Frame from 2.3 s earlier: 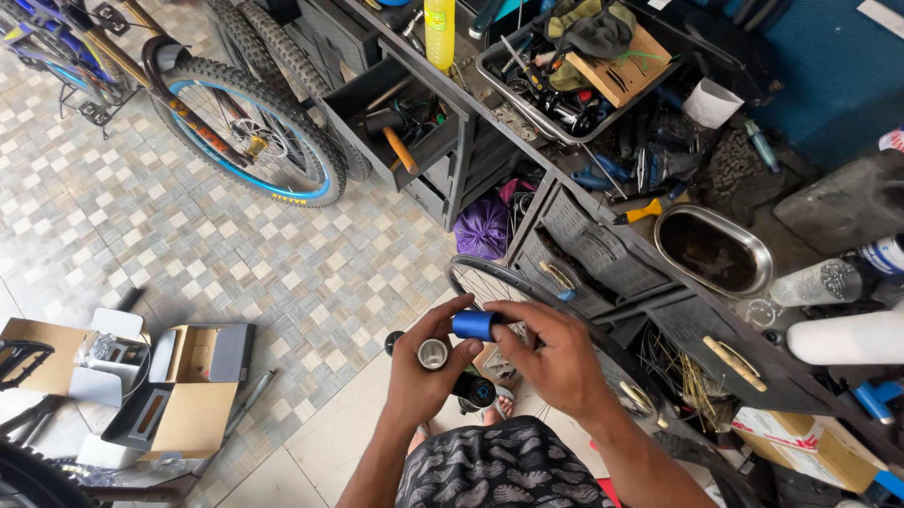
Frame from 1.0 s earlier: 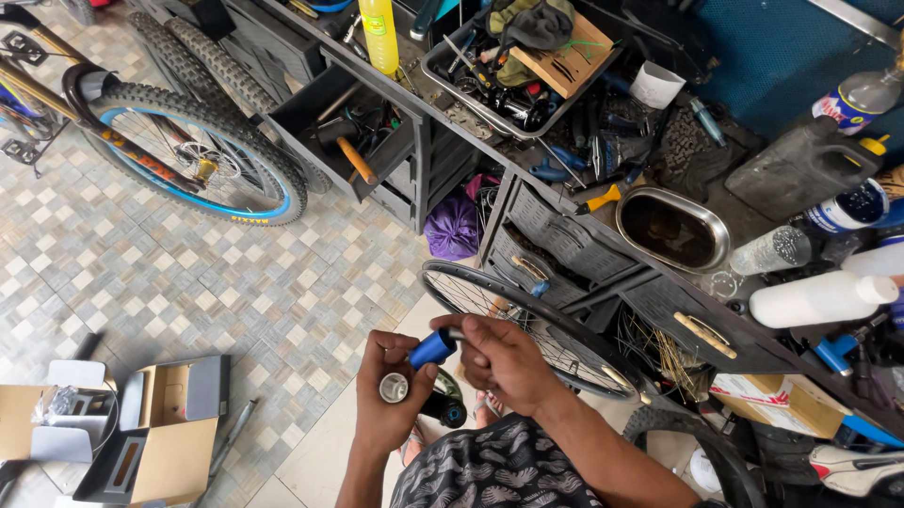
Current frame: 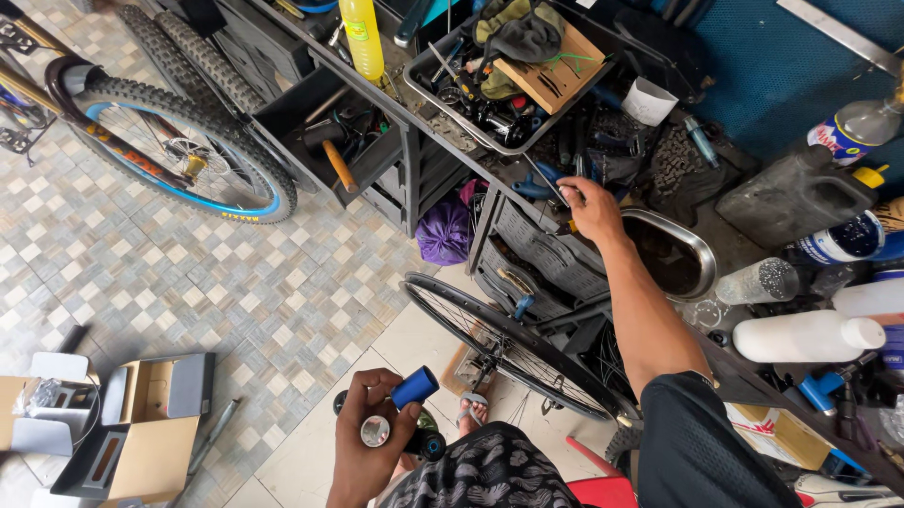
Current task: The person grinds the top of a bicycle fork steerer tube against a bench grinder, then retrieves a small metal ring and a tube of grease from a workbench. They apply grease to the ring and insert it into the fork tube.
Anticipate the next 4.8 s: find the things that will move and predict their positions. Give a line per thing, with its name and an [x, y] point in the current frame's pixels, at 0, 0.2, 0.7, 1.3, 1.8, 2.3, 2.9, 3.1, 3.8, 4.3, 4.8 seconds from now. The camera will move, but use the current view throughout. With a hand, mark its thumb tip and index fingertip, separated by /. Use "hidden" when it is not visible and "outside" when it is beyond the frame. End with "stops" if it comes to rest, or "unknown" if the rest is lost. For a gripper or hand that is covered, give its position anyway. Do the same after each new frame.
bicycle suspension fork: [377, 432] [368, 431] [356, 429] [286, 478] [279, 474] [302, 470] [305, 462] [309, 461] [330, 453] stops
blue cylindrical sleeve: [414, 388] [406, 385] [394, 382] [312, 430] [298, 430] [326, 444] [323, 436] [327, 435] [345, 428] stops
metal star nut driver rod: [571, 196] [556, 215] [500, 289] [391, 388] [378, 403] [381, 420] [353, 423] [358, 422] [374, 416] stops
small metal ring (star nut): hidden hidden hidden hidden hidden hidden [417, 401] [410, 409] [397, 417] [392, 419] [401, 408]
left hand: [415, 406]/[396, 384] [408, 403]/[388, 381] [397, 404]/[383, 356] [324, 448]/[293, 407] [323, 444]/[305, 425] [351, 449]/[354, 412] [355, 435]/[351, 414] [357, 434]/[353, 415] [373, 429]/[368, 409] stops
right hand: [565, 188]/[562, 180] [588, 169]/[585, 160] [521, 277]/[492, 260] [398, 371]/[377, 364] [387, 392]/[365, 387] [378, 401]/[380, 404] [414, 429]/[393, 402] [416, 426]/[407, 399] [399, 439]/[385, 389] [397, 437]/[387, 403] [397, 409]/[422, 394]

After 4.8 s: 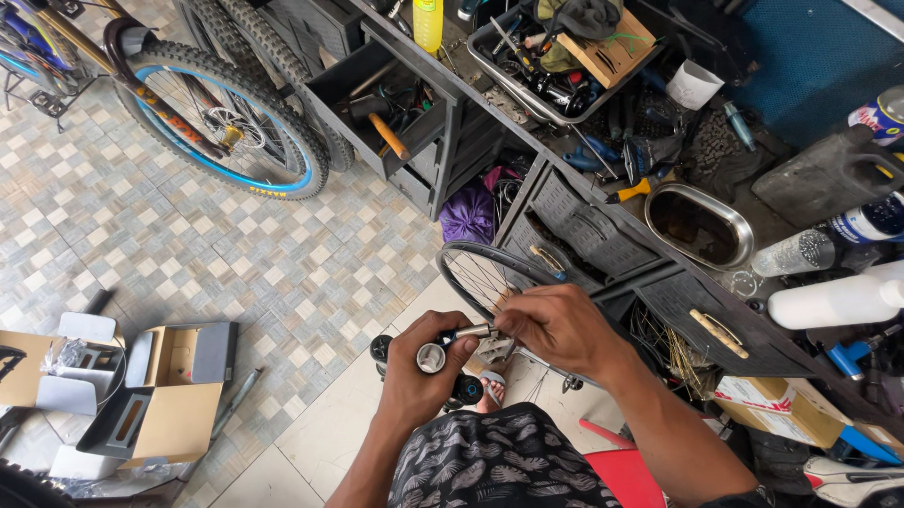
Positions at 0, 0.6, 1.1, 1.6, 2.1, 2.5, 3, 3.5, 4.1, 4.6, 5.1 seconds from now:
blue cylindrical sleeve: [445, 340] [434, 329] [432, 333] [433, 332] [436, 333] [446, 337] [448, 330] [457, 337] [459, 337] stops
metal star nut driver rod: [472, 332] [459, 322] [457, 324] [457, 323] [460, 325] [473, 330] [527, 302] [478, 345] [476, 341] [471, 334] [464, 331]
left hand: [474, 340]/[467, 325] [462, 329]/[455, 316] [460, 332]/[453, 319] [463, 331]/[456, 318] [466, 334]/[457, 317] [475, 339]/[468, 318] [477, 342]/[449, 302] [478, 358]/[471, 316] [484, 356]/[474, 316] [484, 350]/[467, 312] [490, 357]/[471, 310]
right hand: [498, 324]/[509, 321] [559, 332]/[519, 255] [551, 337]/[517, 263] [514, 336]/[508, 279] [516, 326]/[508, 278] [489, 348]/[465, 307] [528, 319]/[524, 291] [478, 370]/[475, 330] [475, 369]/[481, 327] [468, 364]/[472, 318] [504, 314]/[477, 301]

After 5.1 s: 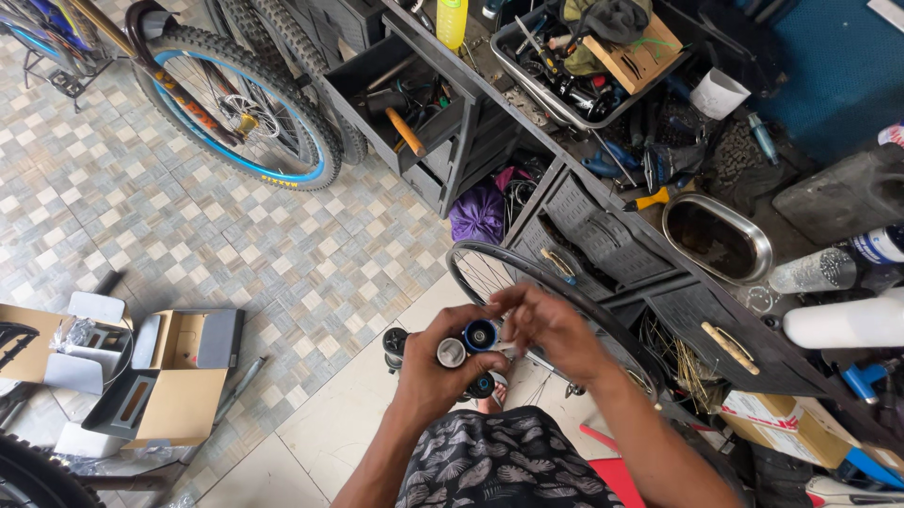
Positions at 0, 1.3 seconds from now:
bicycle suspension fork: [451, 356] [457, 377]
left hand: [506, 362]/[487, 313] [520, 373]/[487, 292]
right hand: [520, 319]/[492, 304] [489, 363]/[463, 329]

